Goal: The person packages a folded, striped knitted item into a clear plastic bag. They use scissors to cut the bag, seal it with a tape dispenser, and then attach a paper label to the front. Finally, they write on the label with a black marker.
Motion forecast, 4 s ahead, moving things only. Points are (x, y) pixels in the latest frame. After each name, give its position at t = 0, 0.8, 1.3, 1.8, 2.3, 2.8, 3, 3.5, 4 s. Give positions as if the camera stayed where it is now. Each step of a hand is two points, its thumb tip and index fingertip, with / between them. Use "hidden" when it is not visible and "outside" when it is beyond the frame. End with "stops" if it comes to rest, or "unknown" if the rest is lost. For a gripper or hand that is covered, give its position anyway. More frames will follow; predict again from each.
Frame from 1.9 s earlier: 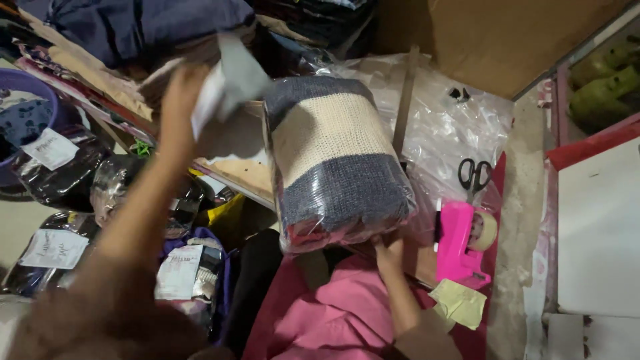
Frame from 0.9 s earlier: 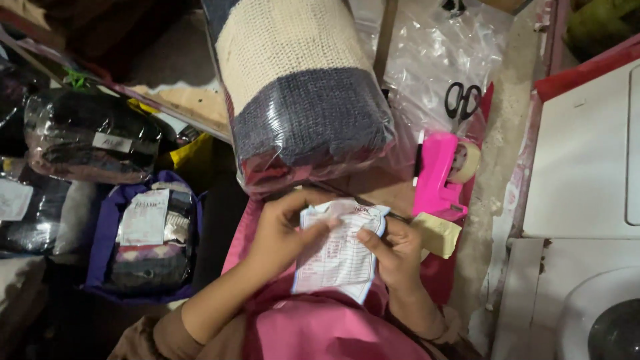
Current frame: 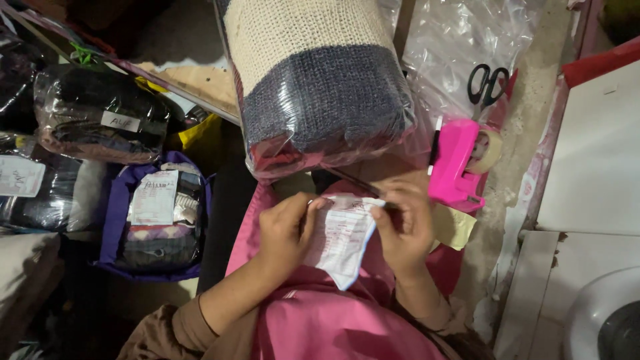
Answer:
white printed paper label: (342, 238) (346, 234) (358, 245) (353, 237) (353, 230) (334, 242) (339, 244) (294, 186) (324, 199)
left hand: (320, 202)/(315, 209) (350, 246)/(337, 223) (341, 221)/(343, 213) (329, 198)/(341, 207) (336, 194)/(339, 211) (352, 209)/(345, 219) (350, 212)/(345, 222) (295, 174)/(297, 170) (305, 172)/(312, 158)
right hand: (373, 210)/(382, 204) (353, 230)/(360, 227) (481, 187)/(481, 184) (474, 199)/(483, 192) (471, 210)/(479, 216) (375, 220)/(365, 164) (354, 228)/(344, 154) (361, 193)/(365, 155) (341, 174)/(346, 168)

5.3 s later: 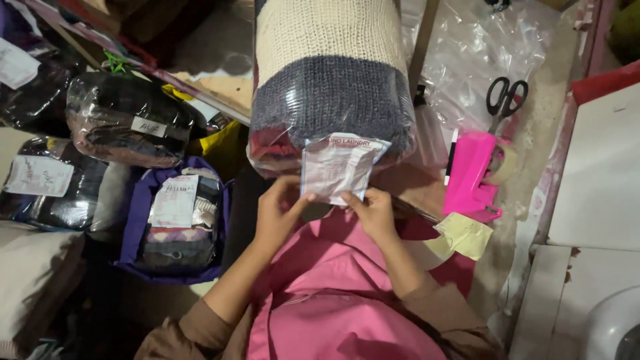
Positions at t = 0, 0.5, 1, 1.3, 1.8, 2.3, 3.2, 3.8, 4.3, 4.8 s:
left hand: (309, 194)/(295, 182) (300, 180)/(294, 176) (299, 179)/(294, 176) (300, 180)/(294, 177) (299, 179)/(291, 176) (299, 178)/(293, 176) (300, 178)/(296, 175) (300, 176)/(293, 179) (333, 209)/(331, 188) (403, 193)/(420, 156)
right hand: (343, 198)/(345, 203) (341, 180)/(337, 189) (492, 205)/(503, 199) (499, 201)/(491, 202) (484, 223)/(491, 224) (340, 243)/(338, 232) (325, 177)/(327, 185) (348, 186)/(343, 195) (351, 197)/(347, 194) (445, 200)/(441, 193)

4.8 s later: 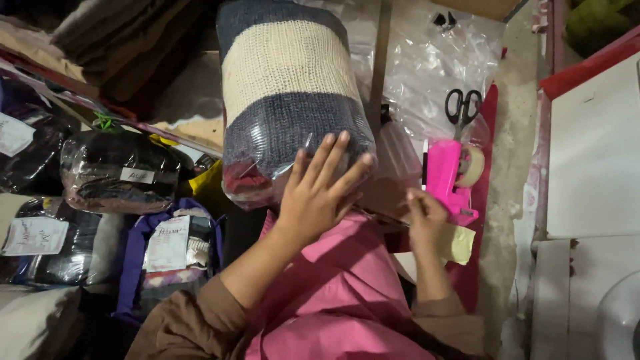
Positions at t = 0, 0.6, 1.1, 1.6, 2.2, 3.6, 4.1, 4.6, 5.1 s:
black marker with white end: (424, 167) (424, 167) (424, 167) (424, 167) (424, 167) hidden (408, 140) (383, 225) (370, 247)
white marker cap: (425, 146) (425, 146) (425, 146) (425, 146) (425, 146) hidden (409, 136) (345, 229) (324, 255)
left hand: (356, 188)/(362, 153) (333, 187)/(327, 157) (338, 185)/(334, 155) (313, 186)/(308, 158) (298, 185)/(276, 156) (332, 207)/(338, 179) (302, 245)/(310, 229) (338, 243)/(320, 201) (317, 260)/(308, 251)
right hand: (410, 194)/(406, 189) (472, 202)/(467, 203) (468, 218)/(465, 226) (403, 199)/(398, 190) (307, 152)/(307, 77) (425, 151)/(428, 139) (407, 165)/(404, 158) (392, 223)/(388, 216) (335, 246)/(342, 244)

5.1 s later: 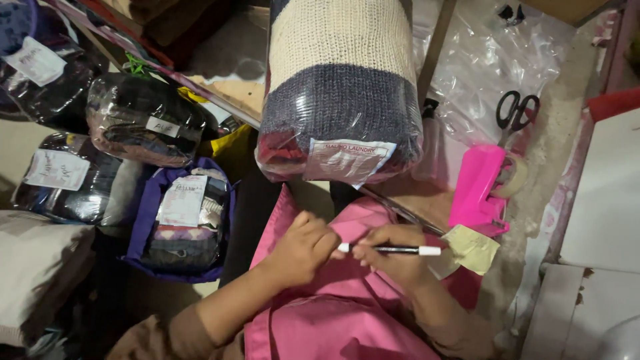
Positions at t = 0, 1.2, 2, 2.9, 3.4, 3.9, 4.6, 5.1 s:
black marker with white end: (395, 249) (361, 222) (365, 225) (372, 229) (376, 228) (397, 245) (347, 222) (356, 226)
white marker cap: (344, 247) (293, 219) stops
left hand: (343, 255)/(335, 244) (292, 219)/(297, 232) (291, 218)/(297, 231) (290, 218)/(296, 232) (290, 219)/(296, 232) (302, 221)/(305, 227) (307, 223)/(306, 220) (303, 221)/(303, 219)
right hand: (364, 244)/(370, 243) (346, 199)/(351, 196) (353, 199)/(357, 198) (361, 201)/(365, 200) (367, 200)/(371, 200) (377, 220)/(388, 216) (332, 204)/(340, 204) (342, 205)/(351, 207)

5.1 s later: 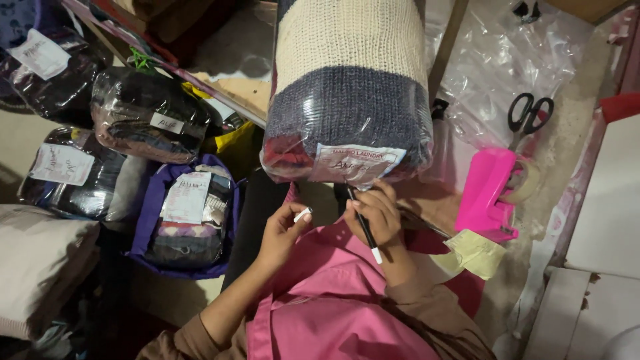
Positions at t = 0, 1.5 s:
black marker with white end: (364, 224) (382, 221)
white marker cap: (302, 214) (321, 214)
left hand: (309, 217)/(308, 215) (324, 221)/(326, 210)
right hand: (350, 201)/(359, 205) (364, 207)/(377, 214)

